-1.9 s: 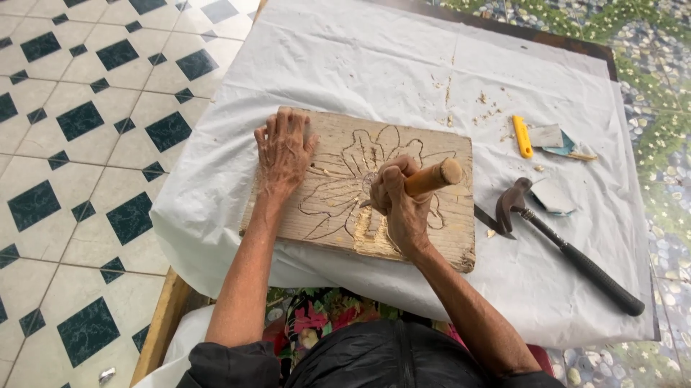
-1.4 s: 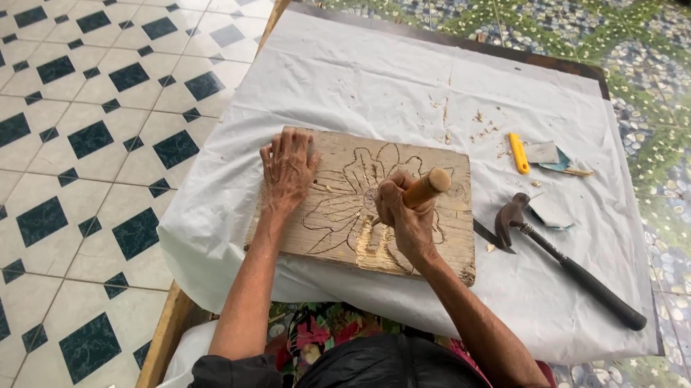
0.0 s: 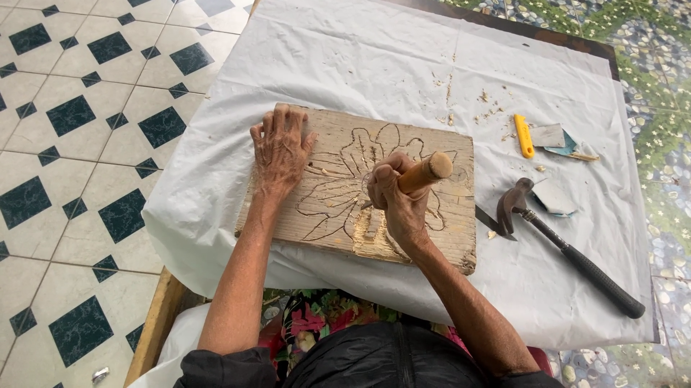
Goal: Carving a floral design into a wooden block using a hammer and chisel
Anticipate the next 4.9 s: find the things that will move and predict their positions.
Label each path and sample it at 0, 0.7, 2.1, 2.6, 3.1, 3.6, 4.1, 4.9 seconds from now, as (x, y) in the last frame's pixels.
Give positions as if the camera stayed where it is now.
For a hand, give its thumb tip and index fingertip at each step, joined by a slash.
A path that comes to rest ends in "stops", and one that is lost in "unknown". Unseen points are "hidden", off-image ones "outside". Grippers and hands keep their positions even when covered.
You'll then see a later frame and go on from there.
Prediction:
wooden-handled chisel: (408, 182) (419, 190) (394, 191) (396, 219) (409, 199) (417, 204) stops
right hand: (384, 162)/(374, 176) (401, 170)/(390, 181) (359, 181)/(354, 192) (369, 207)/(356, 223) (383, 182)/(373, 196) (393, 190)/(384, 202) (393, 191)/(383, 202) (400, 189)/(387, 200)

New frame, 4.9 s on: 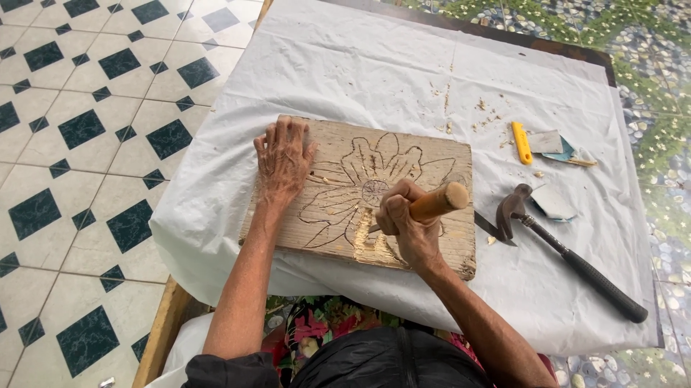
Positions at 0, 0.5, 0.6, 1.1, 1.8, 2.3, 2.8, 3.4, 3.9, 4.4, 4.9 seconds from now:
wooden-handled chisel: (418, 210) (409, 201) (416, 205) (418, 200) (420, 201) (416, 191) (416, 188) (412, 188) (402, 219) (400, 199) (410, 189)
right hand: (398, 196)/(385, 207) (389, 185)/(379, 196) (395, 189)/(385, 200) (398, 183)/(387, 196) (401, 184)/(392, 195) (401, 174)/(389, 185) (403, 166)/(389, 179) (391, 172)/(383, 184) (377, 202)/(371, 211) (368, 185)/(365, 198) (388, 176)/(378, 189)

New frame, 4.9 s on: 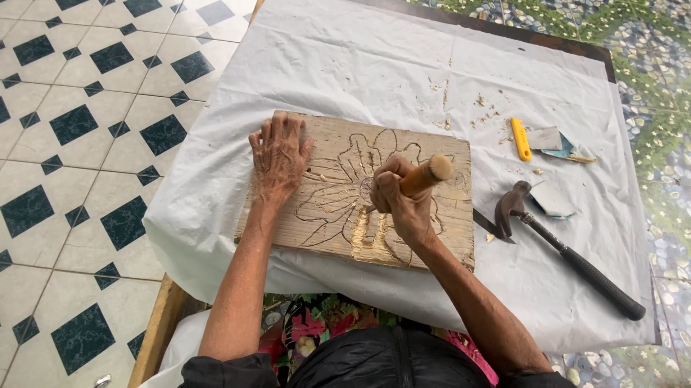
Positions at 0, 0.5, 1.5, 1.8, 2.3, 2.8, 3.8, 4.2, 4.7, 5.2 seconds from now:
wooden-handled chisel: (409, 185) (411, 192) (430, 184) (412, 182) (383, 192) (384, 181) (374, 174) (384, 187) (386, 179) (342, 171)
claw hammer with black grip: (563, 249) (563, 249) (563, 249) (563, 249) (563, 249) (563, 249) (565, 252) (545, 237) (535, 171) (537, 197)
left hand: (310, 141)/(299, 126) (309, 140)/(299, 127) (310, 139)/(298, 127) (312, 140)/(300, 126) (311, 138)/(301, 131) (394, 191)/(393, 167) (401, 165)/(401, 157) (415, 182)/(408, 179) (409, 177)/(397, 186) (363, 163)/(353, 174)
right hand: (387, 172)/(376, 185) (387, 176)/(378, 188) (427, 162)/(407, 164) (389, 166)/(374, 171) (353, 182)/(347, 186) (349, 176)/(350, 192) (541, 247)/(543, 244) (518, 235)/(516, 219) (503, 172)/(482, 146) (506, 198)/(492, 170)

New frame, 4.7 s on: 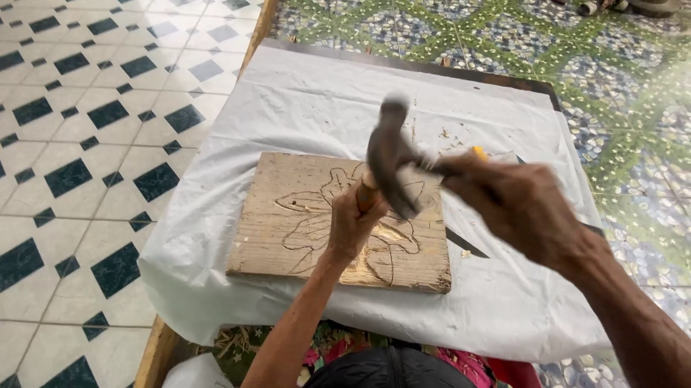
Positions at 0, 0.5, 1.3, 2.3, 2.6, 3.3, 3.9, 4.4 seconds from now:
wooden-handled chisel: (364, 203) (324, 197) (357, 201) (335, 191) (331, 194) (347, 194) (356, 197) (397, 223)
claw hammer with black grip: (470, 181) (478, 203) (520, 187) (514, 246) (501, 257) (548, 161) (445, 186) (522, 247)
left hand: (384, 200)/(374, 208) (342, 190)/(333, 199) (381, 191)/(372, 200) (354, 184)/(351, 196) (351, 181)/(347, 191) (370, 184)/(365, 198) (384, 184)/(367, 202) (426, 212)/(420, 206)
right hand: (454, 186)/(435, 166) (462, 209)/(449, 186) (511, 168)/(502, 164) (503, 236)/(491, 224) (494, 248)/(481, 237) (559, 148)/(521, 129) (450, 168)/(430, 156) (507, 248)/(507, 232)

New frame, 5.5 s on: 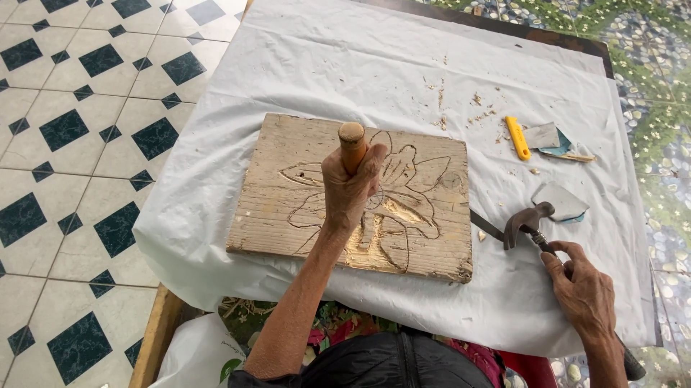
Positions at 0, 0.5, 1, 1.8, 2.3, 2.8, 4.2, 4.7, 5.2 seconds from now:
wooden-handled chisel: (353, 166) (362, 171) (381, 181) (394, 182) (449, 233) (330, 170) (344, 151) (331, 149) (332, 153)
claw hammer with black grip: (568, 275) (570, 271) (627, 132) (538, 203) (575, 278) (566, 282) (564, 280) stops
left hand: (379, 155)/(382, 160) (390, 166)/(387, 171) (415, 171)/(402, 179) (427, 175)/(420, 158) (484, 237)/(465, 232) (348, 156)/(345, 156) (347, 127)/(354, 123) (341, 123)/(336, 121) (343, 130)/(337, 138)
right hand: (545, 256)/(551, 248) (546, 256)/(550, 246) (645, 119)/(615, 126) (516, 201)/(501, 181) (556, 267)/(558, 258) (543, 265)/(549, 258) stops

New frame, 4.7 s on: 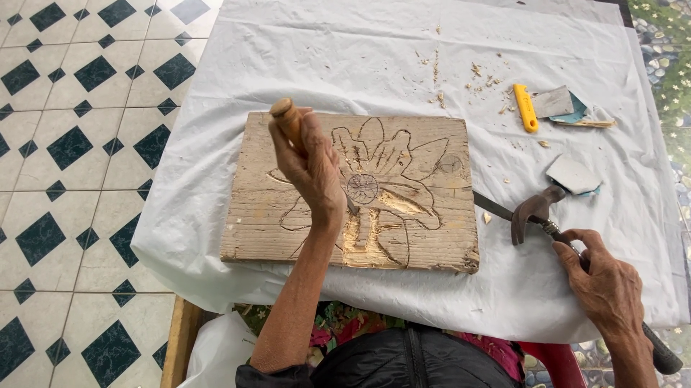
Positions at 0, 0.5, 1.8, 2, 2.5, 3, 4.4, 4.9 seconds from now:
wooden-handled chisel: (309, 150) (308, 155) (314, 156) (309, 156) (340, 171) (357, 174) (414, 172) (356, 156)
claw hammer with black grip: (582, 258) (580, 256) (580, 258) (578, 255) (555, 217) (498, 143) (584, 274) (583, 273)
left hand: (315, 121)/(310, 119) (317, 128)/(312, 138) (326, 135)/(321, 156) (326, 135)/(321, 151) (361, 149)/(348, 164) (383, 162)/(374, 166) (455, 169)/(453, 154) (365, 145)/(379, 133)
right hand: (559, 248)/(567, 240) (559, 247)/(566, 238) (559, 248)/(566, 239) (558, 246)/(567, 236) (527, 218)/(525, 199) (457, 143)/(443, 135) (559, 262)/(563, 256) (559, 261)/(563, 256)

